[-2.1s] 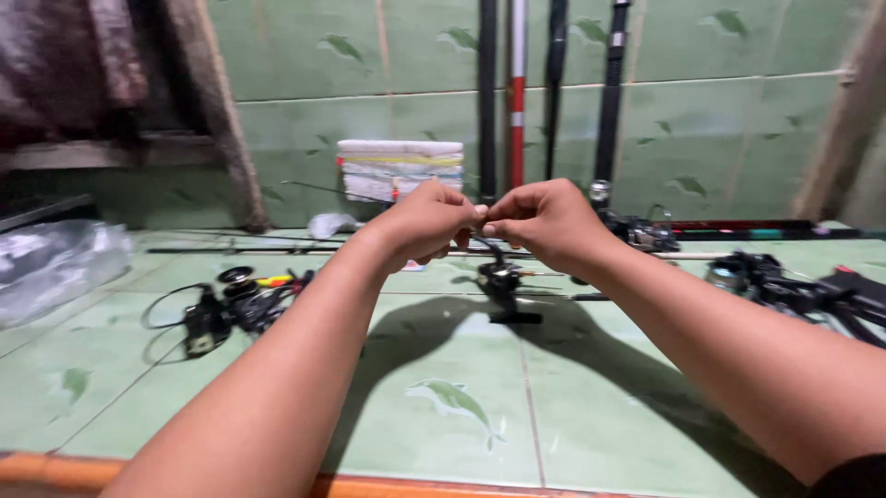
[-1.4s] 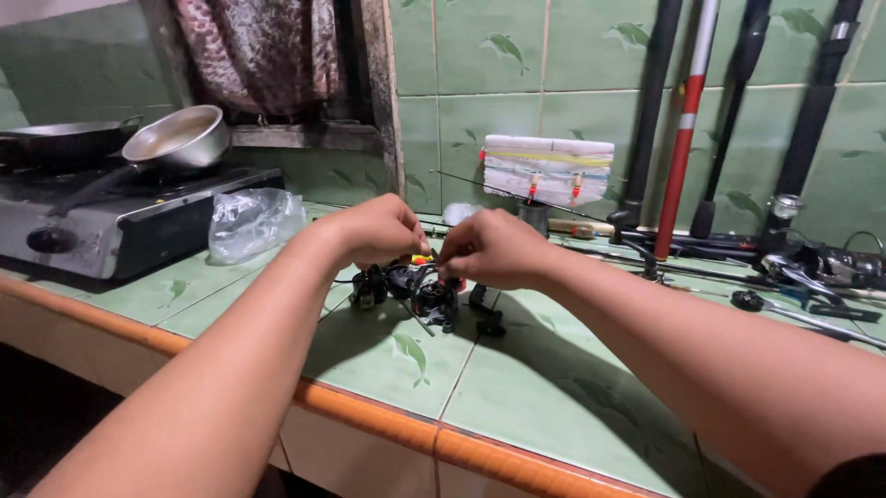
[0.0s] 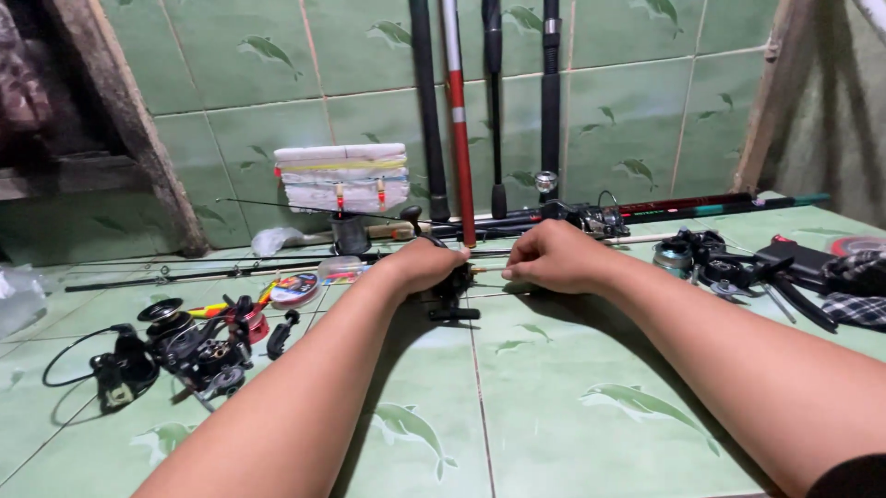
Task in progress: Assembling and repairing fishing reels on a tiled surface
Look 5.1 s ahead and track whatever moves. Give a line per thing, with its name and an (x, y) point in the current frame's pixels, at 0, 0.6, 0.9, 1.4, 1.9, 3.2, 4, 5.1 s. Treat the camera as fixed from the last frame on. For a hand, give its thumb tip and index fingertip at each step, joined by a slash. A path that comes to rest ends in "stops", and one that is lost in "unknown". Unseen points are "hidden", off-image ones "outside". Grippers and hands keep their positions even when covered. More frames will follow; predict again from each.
black spinning reel body with crank: (451, 281) (450, 255) (458, 260) (461, 258) (454, 269) (483, 255) (412, 244) (412, 244)
small brass pinion gear: hidden (476, 237) (481, 247) (478, 252) (515, 237) (517, 230) (505, 236) (515, 237)
left hand: (467, 254)/(443, 263) (458, 225)/(462, 242) (463, 231)/(465, 249) (465, 234)/(461, 249) (452, 242)/(446, 266) (480, 244)/(469, 246) (495, 242)/(493, 234) (478, 236)/(479, 238)
right hand: (512, 277)/(513, 279) (494, 247)/(487, 246) (490, 257)/(485, 244) (494, 257)/(490, 254) (536, 232)/(531, 238) (536, 223)/(532, 225) (517, 234)/(513, 235) (526, 241)/(520, 233)

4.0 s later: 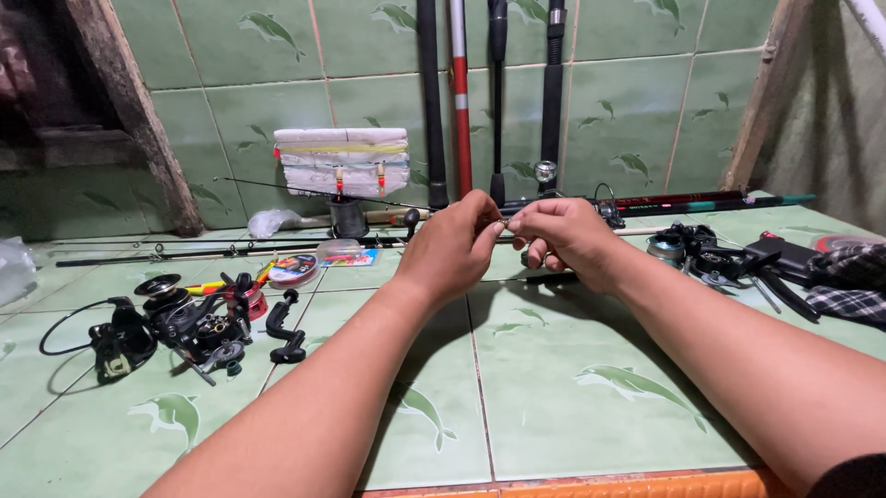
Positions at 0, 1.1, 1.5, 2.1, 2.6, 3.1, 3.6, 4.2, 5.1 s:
black and white plaid cloth: (849, 285) (849, 285) (849, 285) (849, 285) (805, 324) (758, 188) (572, 161) (538, 170) (572, 201)
small brass pinion gear: (505, 223) (516, 225) (496, 284) (497, 287) (497, 290) (497, 290) (497, 290) (497, 290) (509, 284)
left hand: (495, 230)/(493, 222) (478, 224)/(479, 227) (481, 236)/(483, 229) (604, 238)/(593, 231) (747, 299)/(737, 277) (713, 131)/(701, 144) (514, 126)/(488, 124) (499, 142)/(517, 155) (482, 307)/(480, 291)
right hand: (517, 224)/(513, 225) (526, 231)/(520, 224) (508, 283)/(502, 275) (679, 238)/(673, 225) (832, 297)/(831, 298) (752, 124)/(754, 120) (555, 156)/(564, 152) (534, 149)/(545, 137) (564, 182)/(569, 173)

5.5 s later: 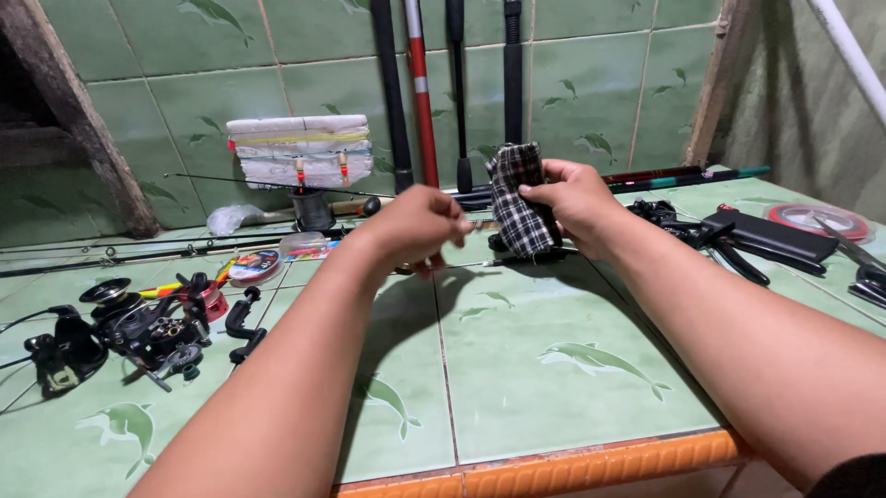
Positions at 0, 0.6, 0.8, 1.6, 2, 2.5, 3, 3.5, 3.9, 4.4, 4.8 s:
black and white plaid cloth: (521, 201) (490, 209) (488, 223) (494, 229) (501, 225) (502, 225) (486, 227) (508, 223) (511, 224) (488, 223) (520, 232)
left hand: (462, 228)/(462, 238) (462, 203)/(477, 188) (463, 185)/(475, 181) (474, 180)/(479, 224) (486, 197)/(484, 217) (484, 191)/(475, 221) (464, 198)/(462, 226) (483, 195)/(477, 214) (487, 189)/(483, 215) (472, 182)/(475, 218) (498, 213)/(489, 221)
right hand: (520, 190)/(520, 173) (501, 195)/(493, 178) (500, 220)/(495, 176) (488, 212)/(483, 188) (500, 196)/(493, 195) (498, 191)/(488, 171) (483, 205)/(471, 168) (502, 185)/(485, 166) (511, 187)/(495, 161) (489, 189)/(469, 149) (504, 202)/(496, 206)

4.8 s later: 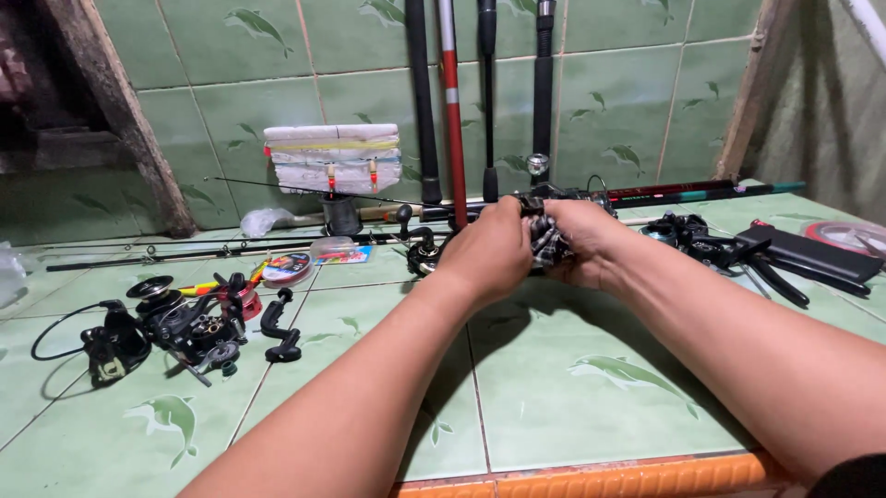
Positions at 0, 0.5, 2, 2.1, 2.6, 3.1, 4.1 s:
black and white plaid cloth: (545, 239) (519, 235) (509, 231) (509, 228) (527, 239) (494, 210) (516, 302)
left hand: (523, 220)/(513, 227) (504, 199)/(504, 227) (483, 189)/(497, 222) (479, 163)/(497, 221) (539, 236)/(526, 231) (471, 187)/(492, 202) (481, 243)/(488, 225)
right hand: (528, 209)/(519, 212) (520, 210)/(502, 168) (481, 200)/(490, 201) (505, 190)/(510, 204) (540, 192)/(550, 216) (523, 231)/(517, 220) (512, 236)/(506, 224)

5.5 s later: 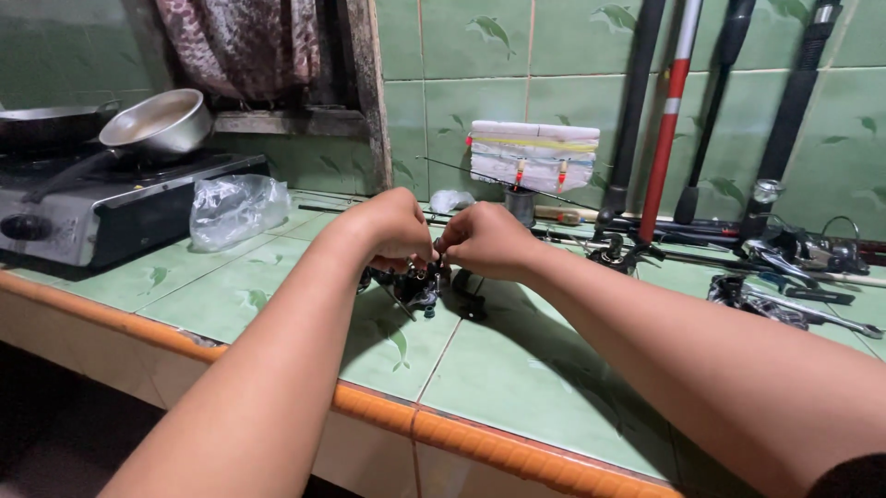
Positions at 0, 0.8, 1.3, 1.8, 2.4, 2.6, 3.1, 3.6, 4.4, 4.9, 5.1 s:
black spinning reel body with crank: (613, 256) (613, 256) (613, 256) (613, 256) (613, 256) (613, 256) (613, 256) (613, 256) (671, 305) (728, 256) (731, 252)
black and white plaid cloth: (730, 292) (730, 292) (817, 383) (815, 395) outside outside outside stops
left hand: (423, 259)/(423, 261) (735, 329)/(713, 324) (837, 409)/(760, 366) (800, 381)/(765, 366) outside outside outside (789, 196)/(745, 196) (714, 286)/(665, 295) (738, 266)/(743, 219) (771, 276)/(729, 206)
right hand: (450, 260)/(440, 255) (802, 267)/(798, 267) (859, 313)/(857, 323) (872, 380)/(883, 373) outside outside outside outside (753, 325)/(773, 265) (836, 275)/outside (819, 272)/(850, 256)

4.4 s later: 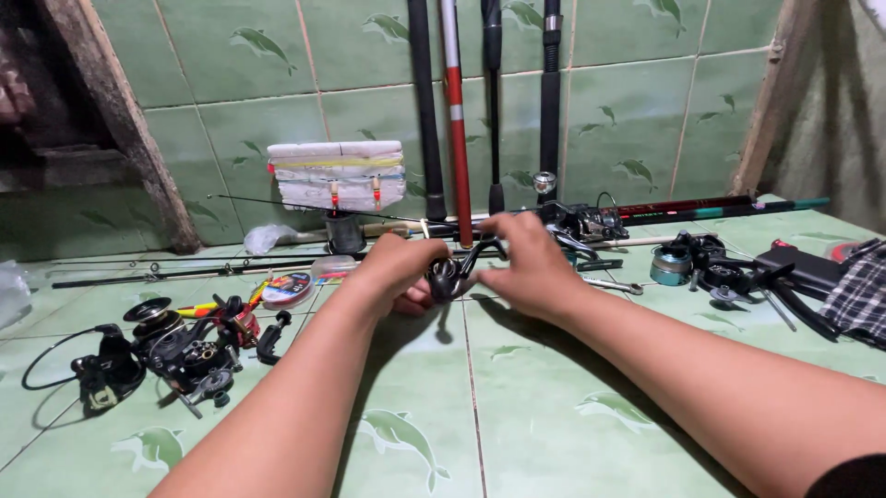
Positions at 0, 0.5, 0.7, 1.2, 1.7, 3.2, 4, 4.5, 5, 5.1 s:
black spinning reel body with crank: (447, 277) (472, 228) (472, 225) (473, 217) (476, 229) (456, 232) (475, 208) (467, 208) (499, 217) (506, 214)
left hand: (449, 256)/(427, 272) (452, 236)/(456, 197) (473, 239)/(444, 189) (427, 215)/(415, 232) (429, 198)/(422, 189) (467, 204)/(469, 215) (486, 223)/(471, 199) (482, 239)/(469, 195) (470, 234)/(466, 235) (476, 230)/(467, 243)
right hand: (478, 278)/(480, 229) (511, 227)/(541, 194) (503, 228)/(520, 211) (506, 222)/(528, 210) (509, 231)/(524, 219) (483, 224)/(463, 216) (502, 211)/(493, 200) (485, 252)/(477, 215) (525, 219)/(505, 193) (530, 210)/(512, 182)

